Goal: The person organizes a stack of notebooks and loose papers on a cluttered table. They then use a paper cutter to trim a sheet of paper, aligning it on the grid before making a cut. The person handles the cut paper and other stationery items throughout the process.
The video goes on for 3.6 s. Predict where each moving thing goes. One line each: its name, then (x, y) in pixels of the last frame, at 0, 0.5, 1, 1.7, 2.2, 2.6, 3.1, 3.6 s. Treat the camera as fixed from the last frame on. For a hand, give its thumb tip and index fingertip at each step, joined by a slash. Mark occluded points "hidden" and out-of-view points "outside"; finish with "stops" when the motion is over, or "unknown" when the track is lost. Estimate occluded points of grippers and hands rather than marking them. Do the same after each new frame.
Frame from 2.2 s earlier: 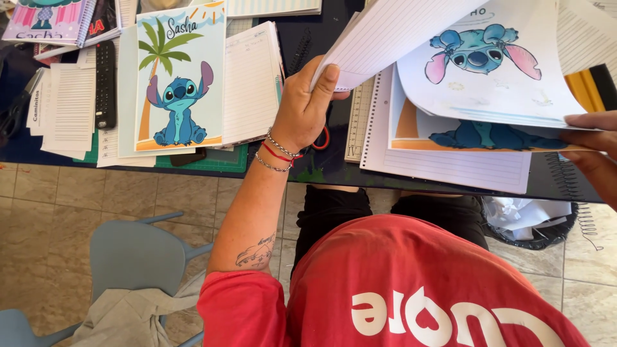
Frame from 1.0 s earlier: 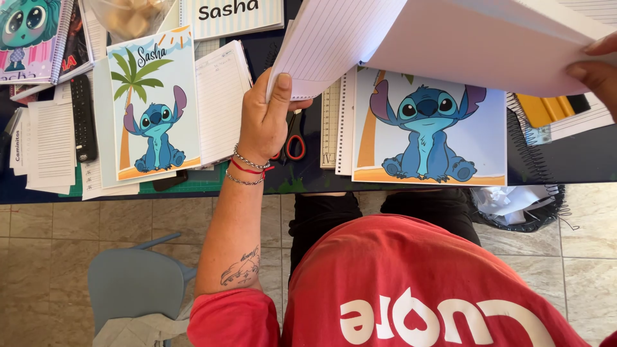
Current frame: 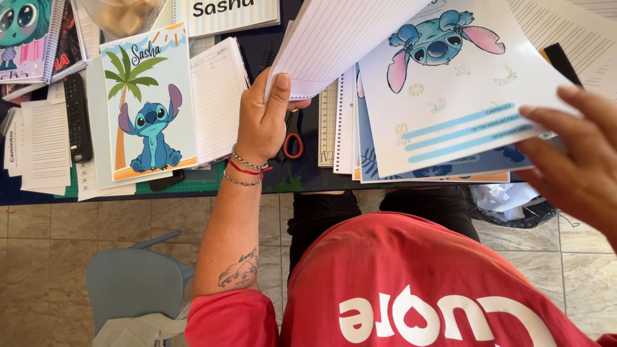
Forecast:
sunset-cover notebook: (337, 43) (337, 47) (338, 47) (340, 56) (378, 106) (376, 90) (379, 87) (336, 49)
stack of large Stitch-printed sheets: (453, 92) (447, 94) (443, 87) (443, 95) (461, 58) (470, 40) (474, 38) (460, 79)
right hand: (511, 156)/(523, 138) (494, 167)/(512, 154) (541, 132)/(541, 140) (482, 183)/(480, 167) (555, 81)/(566, 72) (575, 37)/(579, 28) (569, 46)/(575, 32) (527, 141)/(546, 66)

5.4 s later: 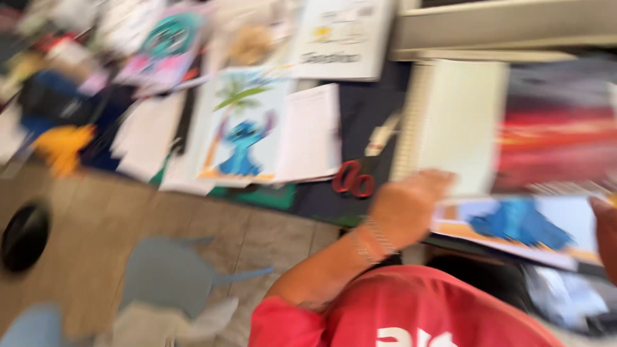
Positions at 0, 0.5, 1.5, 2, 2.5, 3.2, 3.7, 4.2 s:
sunset-cover notebook: (530, 125) (529, 117) (513, 168) stops
stack of large Stitch-printed sheets: (516, 220) (526, 180) hidden hidden outside outside stops
narrow pale green paper strip: (463, 125) (465, 112) (458, 147) (465, 146) (465, 146) (465, 148) (476, 163) hidden
left hand: (438, 204)/(455, 179) (426, 183)/(433, 165) (442, 207)/(453, 199) (439, 202)/(446, 203) (459, 248)/(450, 197) (461, 245)/(466, 203) (450, 238)/(457, 232) (314, 197)/(311, 176)
right hand: (598, 200)/(610, 224) (577, 247)/outside unknown

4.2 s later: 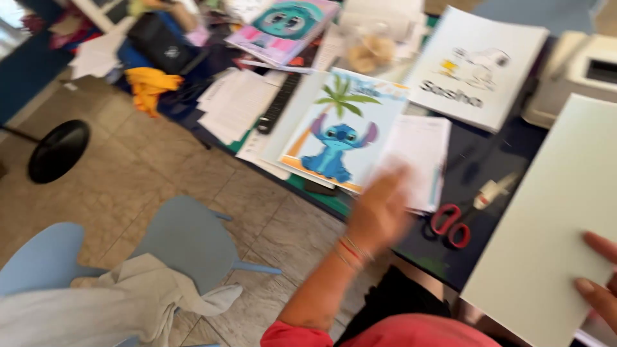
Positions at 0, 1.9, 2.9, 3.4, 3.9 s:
large bluish-white sheet: hidden (213, 45) outside (606, 279) (576, 261)
left hand: (409, 208)/(413, 185) (214, 142)/(206, 133) (519, 278)/(528, 229) (499, 298)/(523, 230) (493, 281)/(509, 218)

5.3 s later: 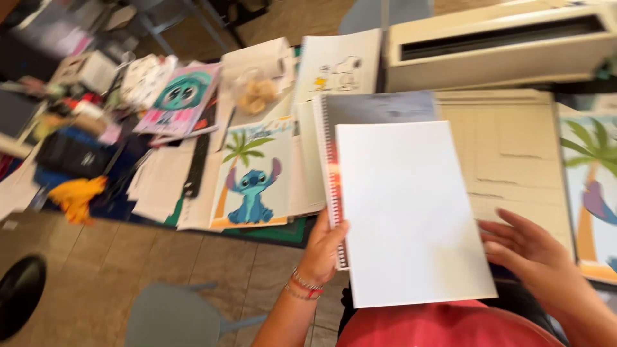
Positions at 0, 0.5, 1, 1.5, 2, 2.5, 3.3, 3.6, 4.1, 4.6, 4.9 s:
sunset-cover notebook: (371, 114) (306, 151) (298, 157) (292, 162) (299, 161) stops
large bluish-white sheet: (413, 212) (387, 210) (489, 192) (557, 232) (567, 198) (577, 196) (491, 185) stops
left hand: (346, 223)/(345, 198) (298, 210)/(295, 195) unknown
right hand: (494, 249)/(499, 212) (465, 247)/(465, 232) (550, 245)/(541, 237) outside outside outside (525, 273)/(549, 226) (528, 265)/(547, 226) (533, 261)/(550, 227) stops

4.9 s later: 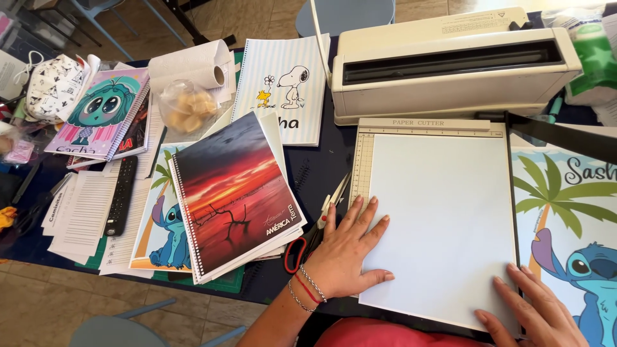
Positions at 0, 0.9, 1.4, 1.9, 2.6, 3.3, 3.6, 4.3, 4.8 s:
large bluish-white sheet: (440, 227) (519, 246) (541, 248) (533, 244) (520, 241) (520, 239) (519, 240) (515, 233) (514, 230)
left hand: (392, 276)/(389, 217) (473, 290)/(461, 225) (493, 293)/(485, 207) (492, 284)/(481, 207) (482, 275)/(464, 199) (481, 273)/(463, 198) (479, 274)/(461, 199) (464, 282)/(462, 199) (443, 295)/(452, 189)
right hand: (482, 308)/(497, 280) (596, 326)/(602, 298) outside (610, 327)/outside (594, 324)/(607, 291) stops

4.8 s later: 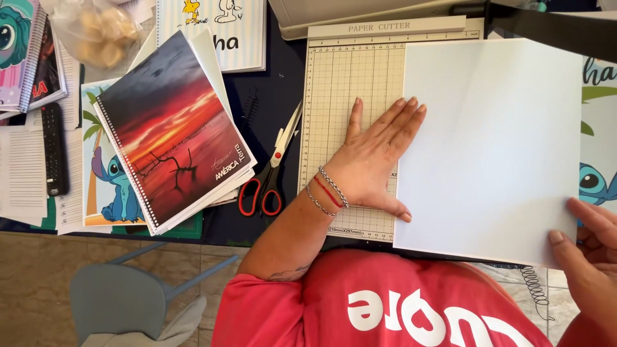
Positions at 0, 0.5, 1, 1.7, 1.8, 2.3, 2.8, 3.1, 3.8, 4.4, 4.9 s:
left hand: (410, 223)/(423, 109) (408, 221)/(424, 119) (409, 220)/(427, 117) (413, 213)/(429, 109) (414, 213)/(428, 109) (412, 212)/(427, 109) (411, 212)/(425, 109) (416, 211)/(424, 109) (412, 209)/(421, 106) stops
right hand: (554, 236)/(574, 201) (554, 234)/(571, 202) (555, 234)/(574, 203) (556, 225)/(571, 193) (556, 224)/(571, 192) (557, 223)/(573, 194) (556, 222)/(571, 193) (554, 224)/(570, 193) (557, 238)/(590, 210) (582, 237)/outside unknown

